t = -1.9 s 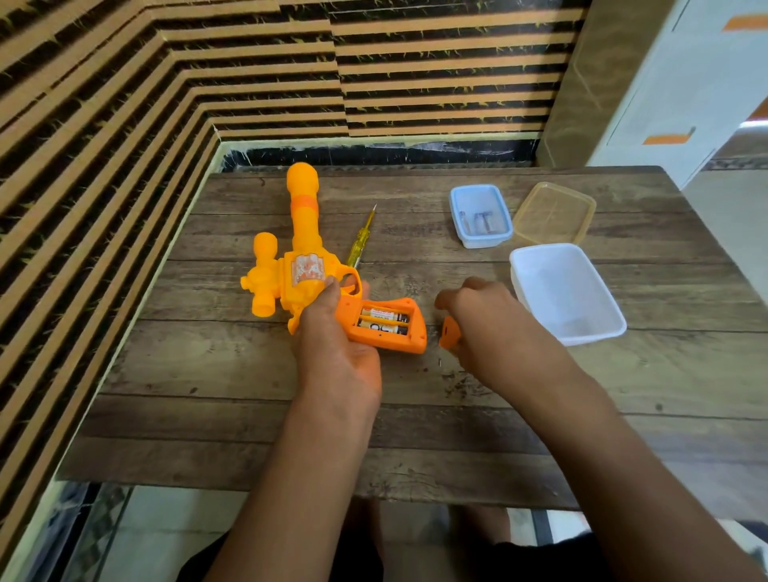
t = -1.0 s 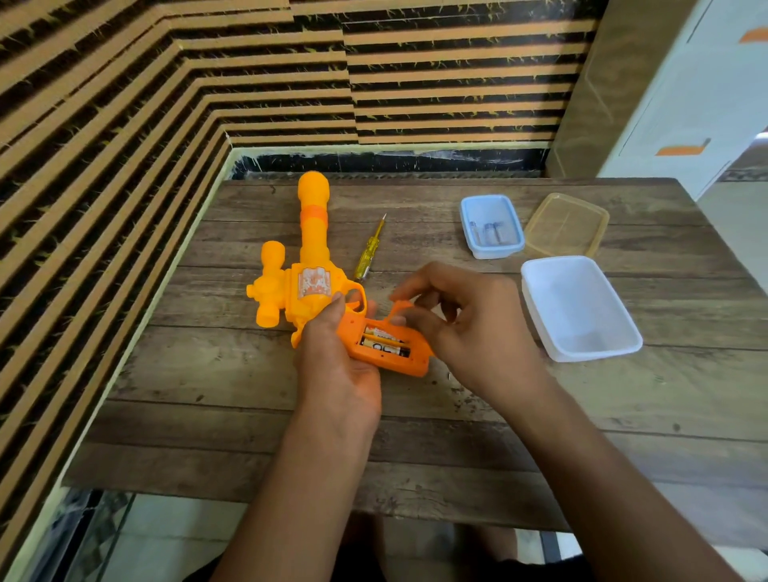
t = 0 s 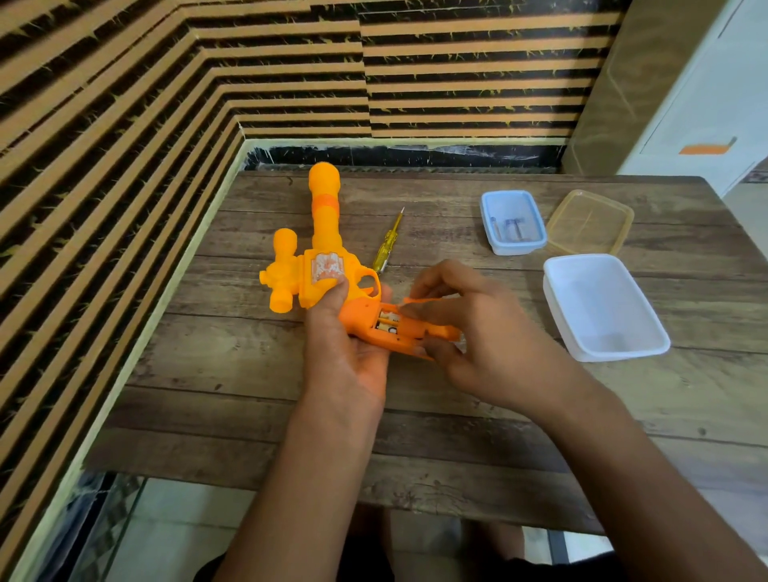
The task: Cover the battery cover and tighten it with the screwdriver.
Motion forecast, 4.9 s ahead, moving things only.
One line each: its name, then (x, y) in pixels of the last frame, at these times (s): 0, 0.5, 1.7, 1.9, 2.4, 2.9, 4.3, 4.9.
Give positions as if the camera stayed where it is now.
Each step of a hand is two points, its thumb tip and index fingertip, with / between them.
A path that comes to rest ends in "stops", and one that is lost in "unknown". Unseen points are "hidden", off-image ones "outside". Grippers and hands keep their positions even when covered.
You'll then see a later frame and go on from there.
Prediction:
orange and yellow toy gun: (328, 272) (332, 269) (331, 267) (332, 266) (326, 266) (331, 269) (320, 277) (305, 276)
orange battery cover: (430, 329) (438, 327) (410, 343) (410, 342) (413, 321) (411, 317) (404, 336) (385, 339)
left hand: (353, 275)/(358, 271) (362, 275)/(358, 271) (361, 274)/(380, 280) (361, 274)/(381, 280) (359, 276)/(365, 276) (367, 281)/(366, 279) (383, 300)/(356, 293) (366, 291)/(348, 288)
right hand: (431, 345)/(405, 317) (428, 359)/(419, 316) (390, 368)/(393, 331) (391, 365)/(395, 331) (397, 347)/(397, 313) (400, 332)/(404, 300) (491, 367)/(465, 377) (411, 336)/(399, 332)

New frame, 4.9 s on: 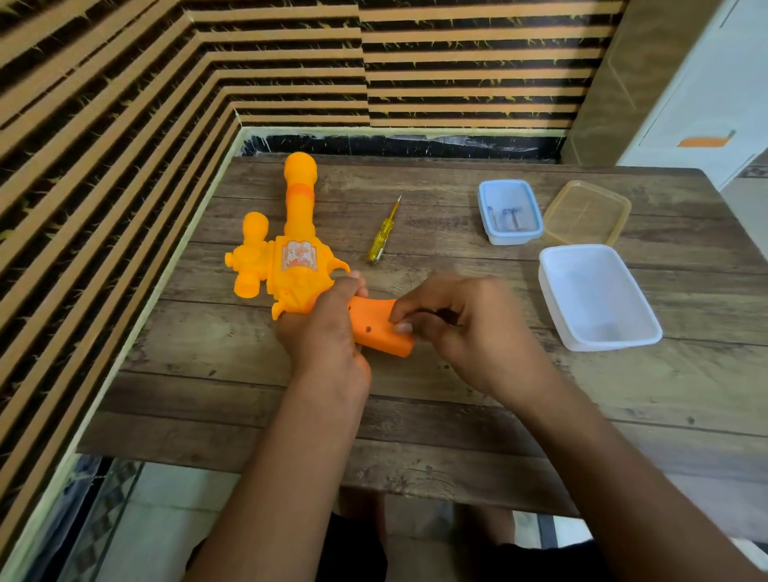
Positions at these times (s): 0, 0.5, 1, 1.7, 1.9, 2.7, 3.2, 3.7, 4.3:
left hand: (361, 277)/(343, 275) (365, 283)/(354, 287) (327, 258)/(335, 264) (299, 252)/(317, 249) (295, 248)/(316, 250) (297, 253)/(322, 254) (296, 253)/(322, 250) (293, 256)/(320, 251) (293, 252)/(314, 252)
right hand: (405, 321)/(392, 318) (388, 325)/(375, 322) (397, 310)/(389, 312) (394, 314)/(381, 310) (390, 317)/(379, 320) (393, 325)/(387, 321) (382, 324)/(393, 315) (379, 331)/(395, 315) (411, 262)/(409, 255)

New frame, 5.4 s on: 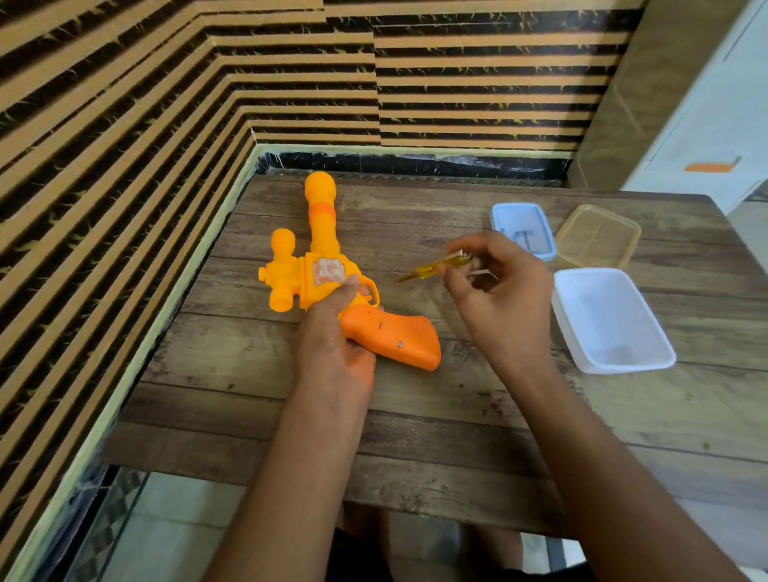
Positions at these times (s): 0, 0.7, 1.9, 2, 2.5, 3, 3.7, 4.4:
orange and yellow toy gun: (329, 276) (357, 274) stops
orange battery cover: (407, 337) (436, 331) (431, 325) (432, 326) (430, 332) stops
small metal screw: (400, 344) (426, 336) (430, 333) (432, 333) (429, 337) (430, 342) (432, 343) (421, 340)
yellow screwdriver: (434, 266) (491, 268) (474, 268) (475, 269) (461, 278) (455, 288) (452, 287) (446, 294)
left hand: (363, 278)/(352, 268) (407, 284)/(388, 274) (404, 283)/(390, 275) (405, 282)/(389, 276) (404, 285)/(386, 273) stops
right hand: (452, 269)/(451, 250) (518, 246)/(513, 214) (452, 275)/(491, 203) (449, 275)/(491, 200) (459, 268)/(476, 209) (454, 261)/(453, 231) (459, 258)/(440, 242) (447, 279)/(443, 264)

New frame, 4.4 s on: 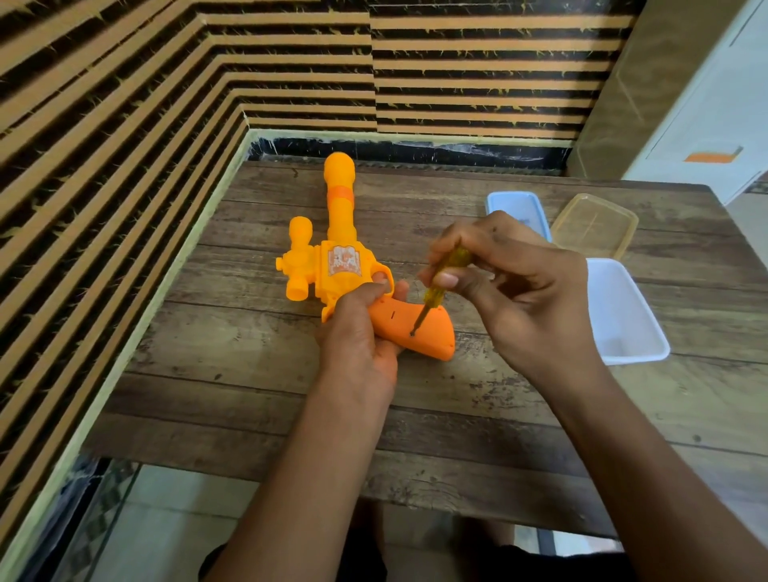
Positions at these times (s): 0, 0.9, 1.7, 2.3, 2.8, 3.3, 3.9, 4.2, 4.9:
yellow screwdriver: (438, 287) (434, 287) (439, 287) (443, 286) (439, 288) (432, 288) (424, 281) (431, 284) (436, 281)
right hand: (440, 271)/(435, 256) (444, 261)/(425, 259) (441, 272)/(425, 262) (450, 268)/(434, 252) (453, 266)/(436, 258) (417, 262)/(416, 250) (415, 272)/(410, 242) (426, 266)/(418, 242) (414, 276)/(417, 250)

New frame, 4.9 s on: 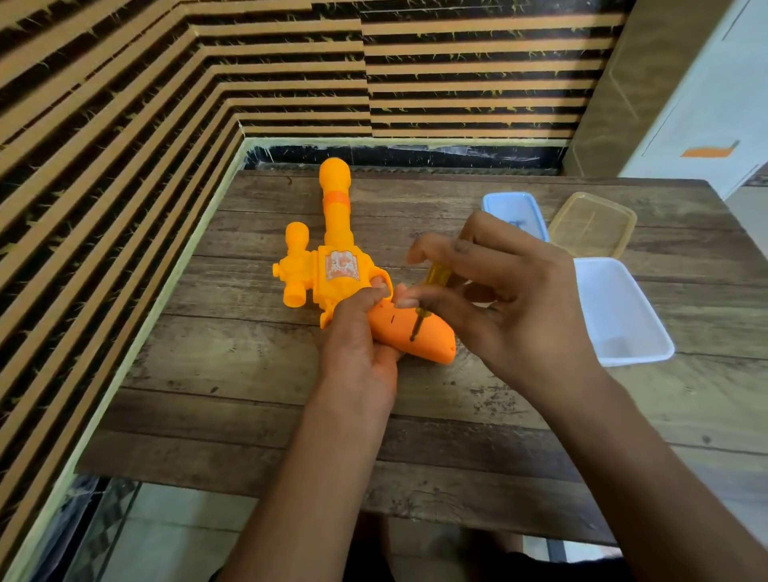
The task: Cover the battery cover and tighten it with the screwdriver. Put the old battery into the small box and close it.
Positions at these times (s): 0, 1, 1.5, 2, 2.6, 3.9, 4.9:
orange and yellow toy gun: (341, 271) (340, 270) (345, 270) (340, 271) (342, 270) (323, 274) (308, 285)
orange battery cover: (421, 334) (422, 334) (424, 336) (423, 336) (424, 334) (385, 350) (401, 358)
small metal screw: (412, 340) (414, 339) (415, 344) (420, 341) (421, 343) (376, 354) (367, 358)
yellow screwdriver: (432, 287) (436, 286) (431, 287) (435, 289) (437, 290) (424, 273) (428, 268)
left hand: (390, 290)/(382, 277) (391, 290)/(382, 276) (394, 290)/(383, 277) (395, 281)/(376, 280) (392, 286)/(376, 278) (363, 314)/(348, 310) (389, 281)/(377, 286)
right hand: (410, 283)/(411, 256) (422, 284)/(412, 259) (416, 290)/(414, 272) (413, 287)/(429, 259) (452, 285)/(435, 261) (450, 310)/(411, 295) (493, 275)/(470, 251)

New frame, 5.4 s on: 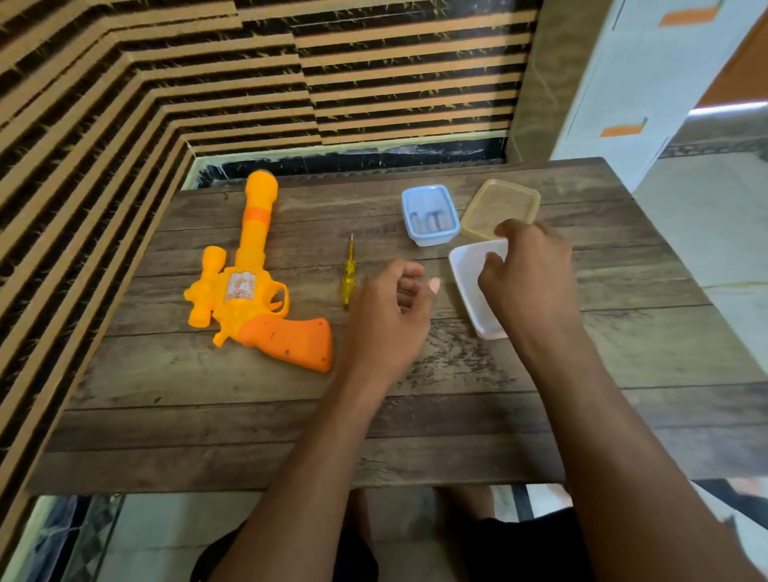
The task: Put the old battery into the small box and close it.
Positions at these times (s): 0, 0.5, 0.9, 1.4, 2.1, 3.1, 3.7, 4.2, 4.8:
yellow screwdriver: (349, 272) (349, 272) (349, 272) (349, 272) (349, 272) (349, 272) (349, 272) (349, 272) (371, 281)
white plastic box: (478, 288) (444, 303) (440, 304) (433, 303) (439, 307) (415, 273) (389, 280) (421, 275) (437, 274)
translucent tan lid: (500, 210) (500, 212) (494, 242) (496, 239) (437, 284) (420, 268) (396, 277) (426, 273) (438, 273)
left hand: (435, 278)/(426, 274) (407, 296)/(398, 285) (404, 293)/(396, 283) (397, 293)/(391, 284) (392, 263)/(401, 274) (373, 229)/(397, 271) (342, 230)/(375, 236) (342, 262)/(348, 240) (363, 291)/(352, 269)
right hand: (506, 256)/(503, 242) (488, 251)/(493, 229) (500, 277)/(520, 279) (477, 261)/(512, 260) (400, 325)/(453, 280) (462, 205)/(444, 278) (435, 196)/(435, 279) (451, 231)/(449, 255) (462, 232)/(465, 248)

